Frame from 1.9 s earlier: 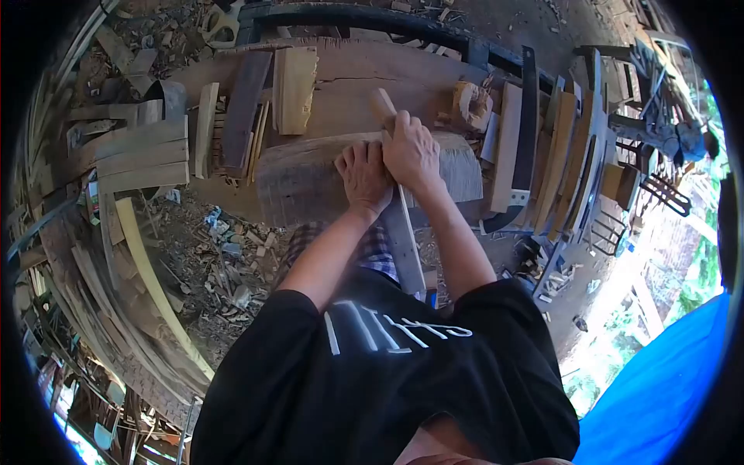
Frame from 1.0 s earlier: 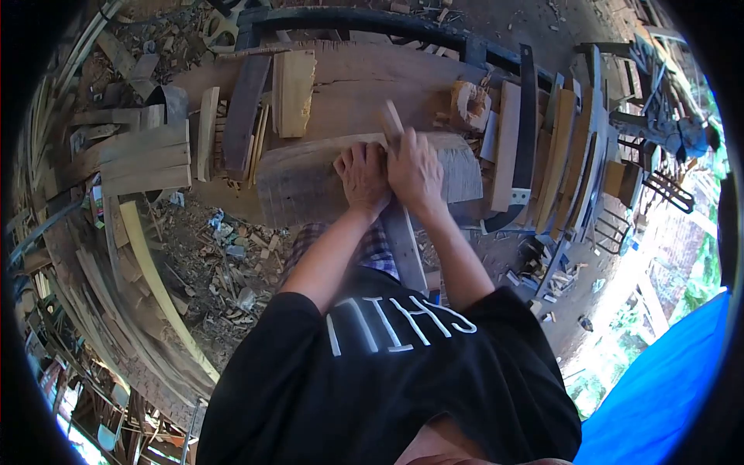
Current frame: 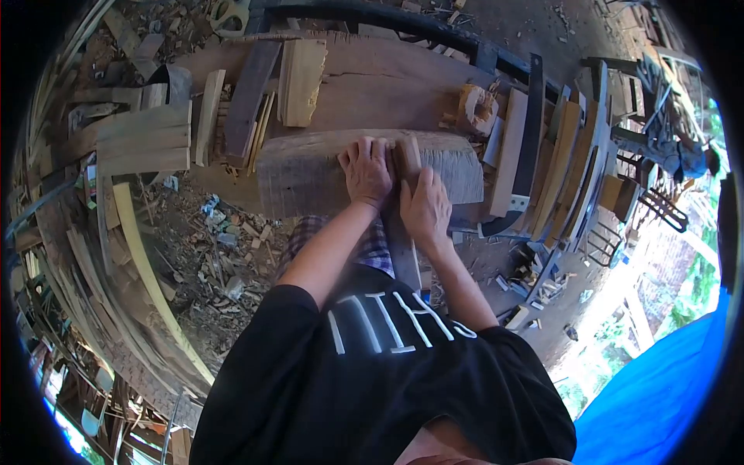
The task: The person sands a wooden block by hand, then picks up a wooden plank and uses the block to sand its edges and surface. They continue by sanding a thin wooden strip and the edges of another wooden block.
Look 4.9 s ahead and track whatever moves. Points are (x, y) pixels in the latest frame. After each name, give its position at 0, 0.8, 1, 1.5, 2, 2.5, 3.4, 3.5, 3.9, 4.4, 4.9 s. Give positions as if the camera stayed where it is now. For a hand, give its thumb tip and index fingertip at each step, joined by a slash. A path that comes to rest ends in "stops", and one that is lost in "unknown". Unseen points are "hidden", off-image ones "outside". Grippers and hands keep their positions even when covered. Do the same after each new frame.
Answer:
wooden sanding block wrapped in sandpaper: (414, 181) (413, 177) (401, 125) (404, 132) (455, 261) (469, 272) (473, 260) (473, 257) (463, 223) (447, 166) (446, 160)
flat wooden plank with nail holes: (399, 226) (395, 223) (397, 221) (397, 222) (403, 227) (404, 221) (353, 182) (359, 188) (357, 203) (344, 199) (345, 196)
left hand: (389, 154)/(385, 146) (388, 153)/(383, 142) (391, 154)/(385, 146) (393, 151)/(387, 146) (395, 149)/(389, 146) (395, 131)/(382, 133) (317, 137)/(263, 138) (331, 137)/(281, 125) (427, 186)/(434, 152) (408, 160)/(402, 155) (407, 159)/(403, 153)
right hand: (404, 186)/(418, 175) (403, 171)/(418, 166) (393, 133)/(408, 125) (397, 139)/(412, 131) (459, 246)/(454, 239) (480, 264)/(466, 259) (482, 256)/(470, 241) (482, 252)/(471, 241) (467, 221)/(470, 212) (438, 175)/(452, 167) (435, 174)/(451, 168)

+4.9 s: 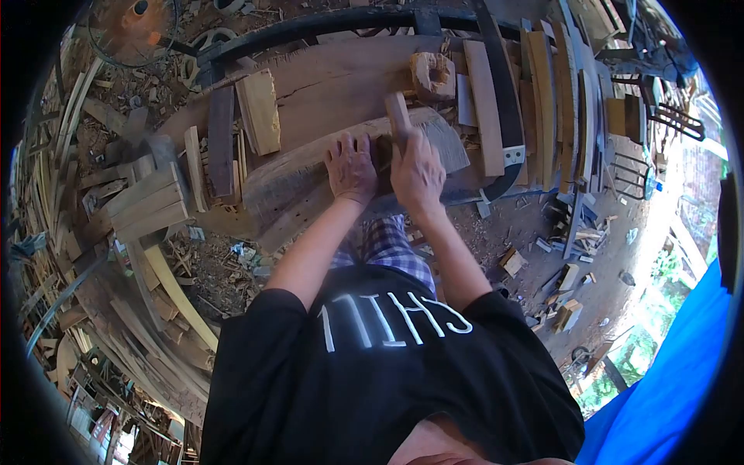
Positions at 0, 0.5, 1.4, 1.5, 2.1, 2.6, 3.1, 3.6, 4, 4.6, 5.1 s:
wooden sanding block wrapped in sandpaper: (405, 135) (408, 160) (429, 192) (444, 210) (444, 174) (421, 158) (329, 167) (197, 154) (157, 161) (158, 161) (164, 149)
flat wooden plank with nail holes: (322, 201) (323, 198) (321, 192) (319, 191) (315, 195) (223, 190) (182, 177) (139, 168) (130, 167) (139, 165) (142, 164)
left hand: (370, 148)/(364, 143) (371, 145)/(361, 137) (374, 150)/(369, 137) (373, 146)/(366, 134) (336, 200)/(308, 177) (213, 180)/(202, 176) (149, 196)/(161, 170) (113, 193)/(117, 183) (97, 193)/(99, 188) (107, 190)/(109, 188) (107, 192)/(108, 186)
right hand: (399, 153)/(413, 141) (399, 171)/(414, 158) (423, 198)/(434, 178) (440, 210)/(449, 195) (433, 170)/(446, 156) (405, 164)/(426, 127) (321, 158)/(321, 163) (179, 159)/(194, 139) (143, 168)/(157, 154) (148, 170)/(162, 159) (151, 157)/(168, 146)

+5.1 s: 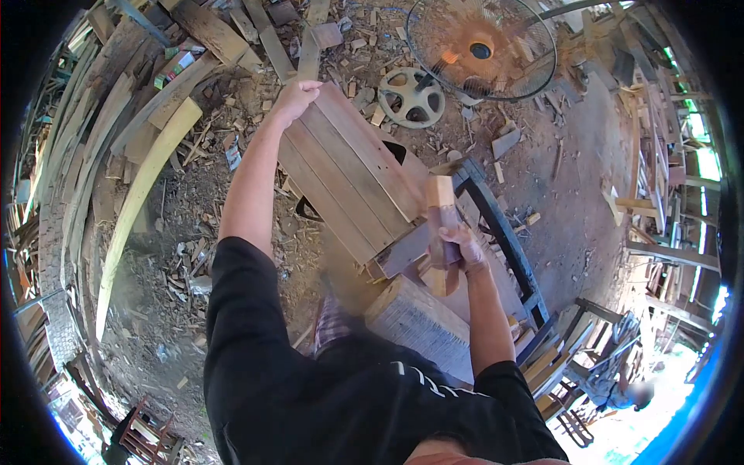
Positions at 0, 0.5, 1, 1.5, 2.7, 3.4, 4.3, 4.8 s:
wooden sanding block wrapped in sandpaper: (443, 232) (449, 237) (451, 241) (443, 247) (458, 289) (465, 337) stops
flat wooden plank with nail holes: (370, 146) (371, 150) (373, 150) (374, 150) (374, 150) (374, 150) (381, 157) (377, 156)
left hand: (319, 91)/(320, 85) (316, 93)/(317, 86) (316, 95)/(314, 91) (318, 105)/(300, 86) (373, 207)/(379, 174) (377, 205)/(378, 176) (396, 156)/(389, 154) (408, 184)/(405, 163)
right hand: (441, 231)/(432, 219) (451, 232)/(437, 217) (452, 236)/(439, 218) (444, 244)/(432, 228) (464, 288)/(451, 263) (469, 337)/(461, 321) stops

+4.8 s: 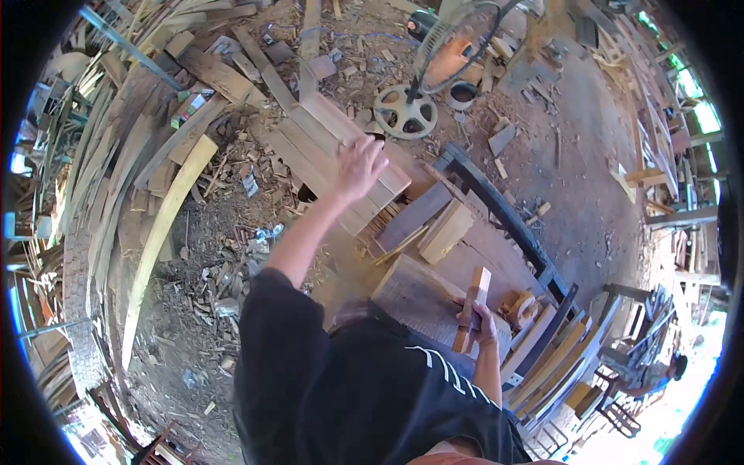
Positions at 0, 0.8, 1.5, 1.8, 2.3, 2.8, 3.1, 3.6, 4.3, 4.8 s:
wooden sanding block wrapped in sandpaper: (471, 309) (471, 309) (471, 311) (472, 311) (472, 310) (473, 310) (474, 311) (494, 321) (501, 343) (499, 333)
flat wooden plank with nail holes: (358, 141) (358, 141) (358, 141) (358, 141) (358, 141) (361, 141) (381, 130) (528, 213) (487, 345) (488, 339)
left hand: (383, 156)/(378, 140) (328, 202)/(300, 183) (340, 206)/(305, 193) (340, 197)/(304, 188) (383, 162)/(392, 151) (381, 163)/(387, 155) (408, 132)/(414, 126) (555, 171)/(548, 158) (478, 345)/(480, 356) (480, 336)/(480, 347)
right hand: (475, 302)/(464, 296) (476, 303)/(465, 296) (477, 305)/(466, 296) (477, 305)/(465, 297) (479, 305)/(466, 297) (479, 304)/(467, 297) (480, 305)/(468, 298) (502, 317)/(490, 309) (509, 337)/(502, 327) (493, 335)/(501, 332)

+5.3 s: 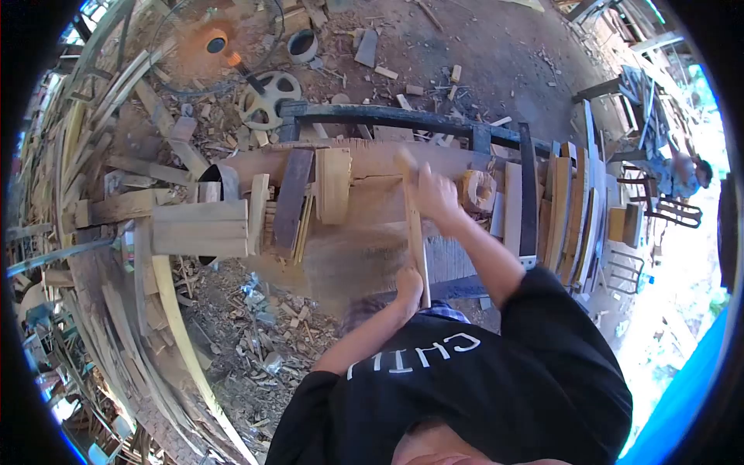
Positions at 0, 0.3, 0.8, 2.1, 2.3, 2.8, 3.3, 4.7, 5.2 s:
wooden sanding block wrapped in sandpaper: (422, 184) (418, 179) (424, 178) (416, 228) (410, 180) (422, 169) (424, 159) (423, 157) (417, 163)
left hand: (407, 256)/(424, 263) (408, 253)/(422, 262) (396, 245)/(417, 264) (397, 245)/(417, 270) (395, 247)/(414, 271) stops
right hand: (412, 180)/(423, 178) (406, 178)/(421, 170) (412, 180)/(428, 171) (409, 221)/(426, 216) (401, 177)/(415, 170) (406, 166)/(422, 160) (412, 161)/(427, 155) (410, 156)/(425, 149) (406, 166)/(421, 161)

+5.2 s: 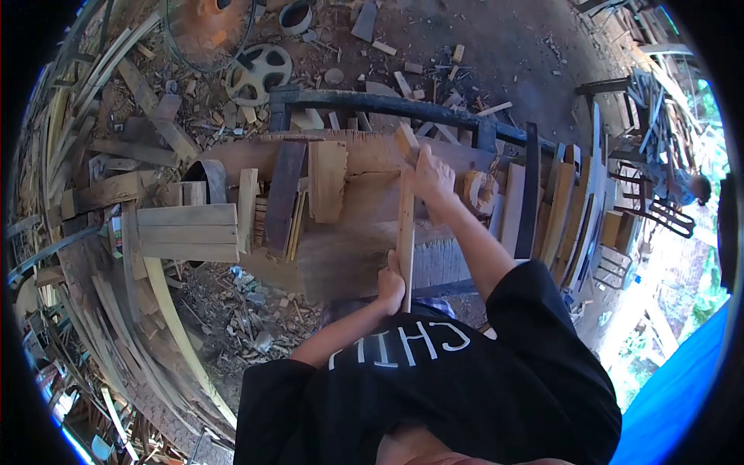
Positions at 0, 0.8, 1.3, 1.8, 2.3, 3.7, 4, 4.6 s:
wooden sanding block wrapped in sandpaper: (420, 165) (427, 184) (425, 170) (422, 166) (422, 167) (424, 176) (425, 181) (422, 176)

